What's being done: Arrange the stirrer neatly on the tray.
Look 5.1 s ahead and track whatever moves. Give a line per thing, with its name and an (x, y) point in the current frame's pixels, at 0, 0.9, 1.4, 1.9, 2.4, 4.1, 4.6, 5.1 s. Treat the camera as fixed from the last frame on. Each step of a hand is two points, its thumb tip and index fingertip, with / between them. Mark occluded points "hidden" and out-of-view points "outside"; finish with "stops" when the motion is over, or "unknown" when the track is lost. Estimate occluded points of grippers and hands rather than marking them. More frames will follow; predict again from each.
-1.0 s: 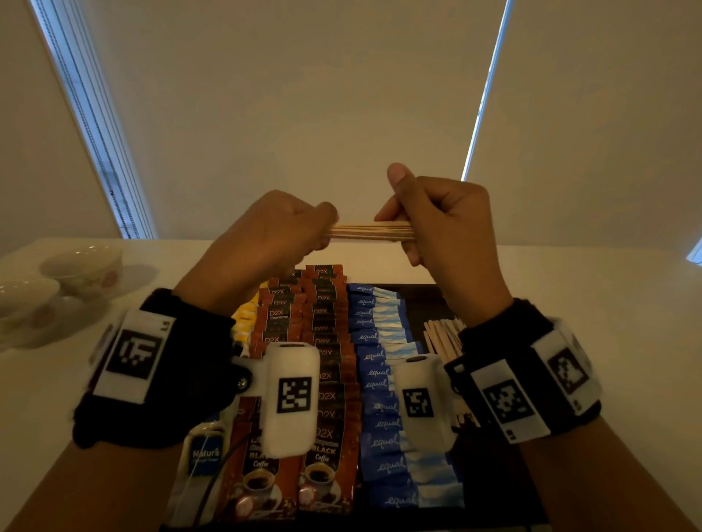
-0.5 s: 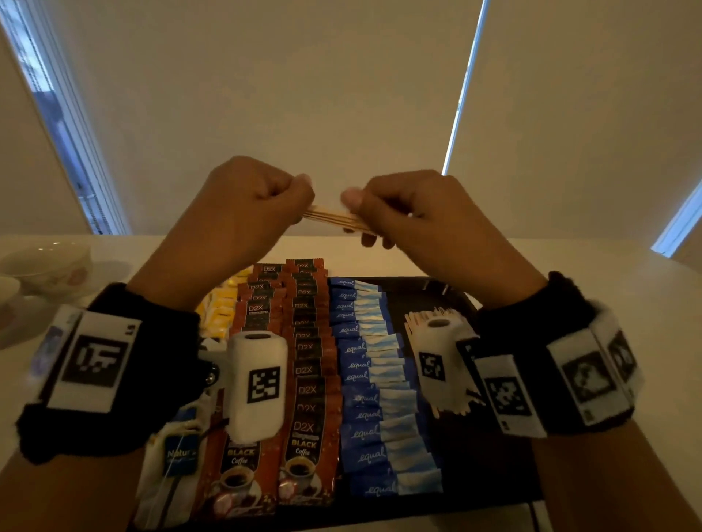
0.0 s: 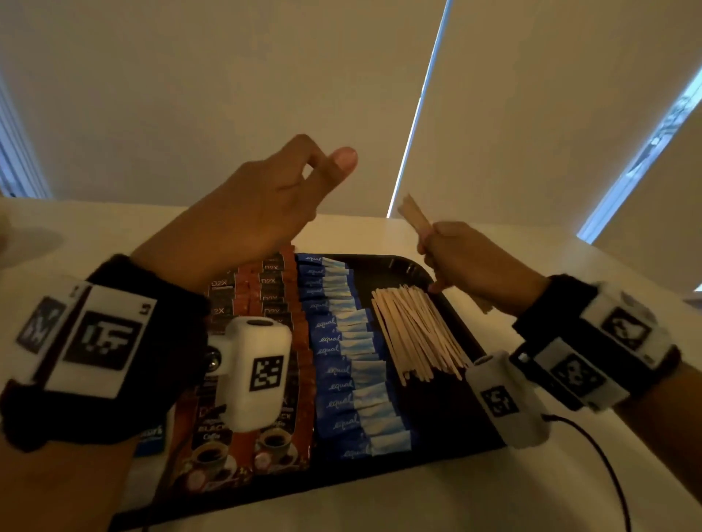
small bundle of wooden stirrers: (442, 248) (427, 306) hidden hidden hidden hidden hidden hidden
black serving tray with sachets: (304, 353) (304, 353) (304, 353) (304, 353) (304, 353) (304, 353) (309, 348) (305, 295)
left hand: (349, 147)/(344, 175) (319, 136)/(311, 185) (325, 149)/(312, 191) (317, 148)/(303, 187) (312, 153)/(292, 185) unknown
right hand: (415, 235)/(410, 257) (396, 313)/(415, 300) (412, 311)/(420, 303) (393, 354)/(386, 289) (455, 391)/(398, 305) unknown

